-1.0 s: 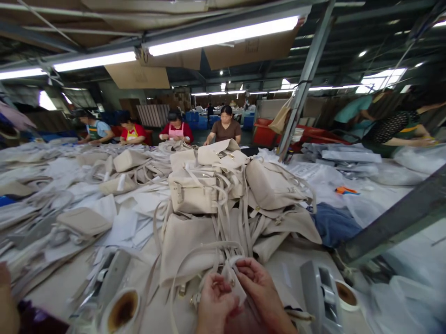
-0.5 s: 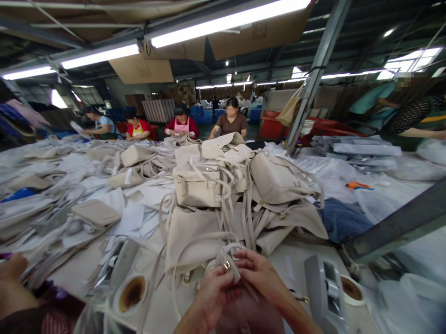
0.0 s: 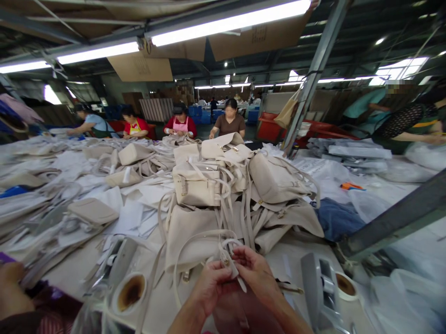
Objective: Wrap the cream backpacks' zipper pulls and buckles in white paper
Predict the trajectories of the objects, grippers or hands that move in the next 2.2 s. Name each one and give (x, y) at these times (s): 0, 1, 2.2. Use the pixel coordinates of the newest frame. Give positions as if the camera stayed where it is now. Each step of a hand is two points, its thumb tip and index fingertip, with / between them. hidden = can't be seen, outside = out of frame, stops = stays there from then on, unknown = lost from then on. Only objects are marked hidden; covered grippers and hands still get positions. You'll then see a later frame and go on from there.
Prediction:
left hand: (235, 271)/(236, 266) (230, 277)/(222, 273) (233, 273)/(230, 270)
right hand: (231, 265)/(232, 256) (229, 276)/(234, 267) (241, 280)/(240, 270)

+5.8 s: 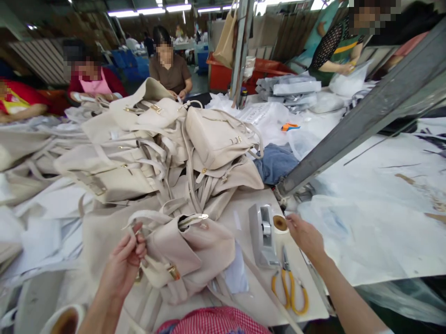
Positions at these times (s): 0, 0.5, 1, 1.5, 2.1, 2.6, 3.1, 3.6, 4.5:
cream backpack: (188, 255) (183, 263) (169, 284) (168, 297) (160, 303) (176, 289) (172, 293) (181, 285) (174, 297)
white wrapping paper sheet: (236, 271) (235, 272) (236, 276) (209, 319) (190, 296) (177, 297) (166, 309) (169, 304) (182, 315)
left hand: (141, 238)/(142, 226) (137, 248)/(142, 231) (134, 262)/(143, 237) (145, 273)/(150, 262) (148, 291)/(148, 269) (170, 282)/(166, 265) (148, 312)/(167, 301) (179, 319)/(183, 289) (173, 292)/(178, 305)
right hand: (285, 225)/(284, 227) (238, 269)/(241, 267) (249, 273)/(249, 279) (217, 333)/(215, 299) (192, 286)/(192, 279) (167, 300)/(170, 275) (160, 313)/(164, 281) (163, 286)/(170, 269) (166, 279)/(177, 268)

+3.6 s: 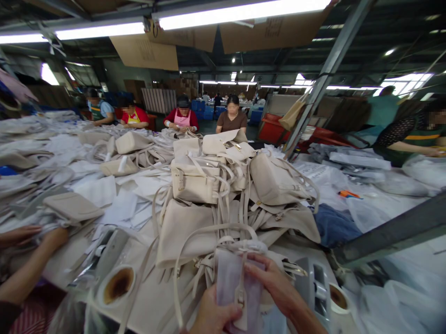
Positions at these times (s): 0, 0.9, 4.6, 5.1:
white wrapping paper sheet: (237, 289) (255, 298) (246, 288) (237, 290)
left hand: (242, 310)/(238, 290) (249, 277)/(247, 292) (251, 270)/(248, 266) (240, 260)/(233, 264)
right hand: (244, 266)/(239, 262) (246, 262)/(248, 263) (262, 293)/(254, 278) (240, 260)/(242, 265)

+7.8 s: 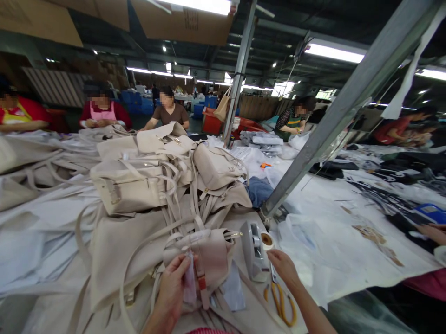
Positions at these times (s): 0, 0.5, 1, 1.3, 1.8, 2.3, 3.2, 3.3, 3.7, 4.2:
white wrapping paper sheet: (189, 280) (188, 276) (187, 274) (185, 280) (188, 279) (185, 286) (185, 290) (185, 287) (185, 280) (184, 294)
left hand: (192, 257)/(191, 256) (190, 254)/(189, 254) (189, 254)/(190, 258) (190, 255)/(186, 262) (189, 262)/(181, 249) (186, 264)/(188, 263) (189, 266)/(178, 272) (189, 268)/(180, 268) (188, 264)/(179, 267) (188, 276)/(182, 271)

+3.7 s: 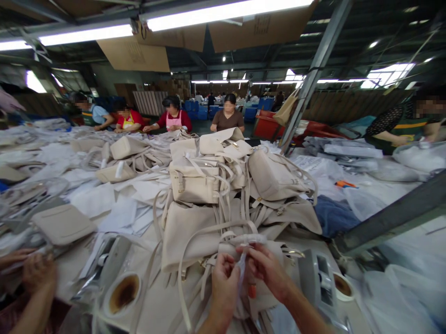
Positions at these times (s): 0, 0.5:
white wrapping paper sheet: (240, 280) (239, 293)
left hand: (243, 265)/(233, 265) (245, 278)/(236, 270)
right hand: (247, 251)/(244, 251) (246, 269)/(239, 259)

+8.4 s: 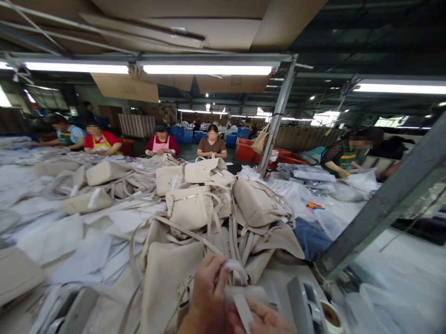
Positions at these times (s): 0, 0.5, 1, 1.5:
cream backpack: (240, 306) (223, 310) (233, 322) (242, 315)
left hand: (227, 268)/(232, 267) (223, 265)/(224, 263) (279, 315)/(280, 316) (252, 292)/(256, 290)

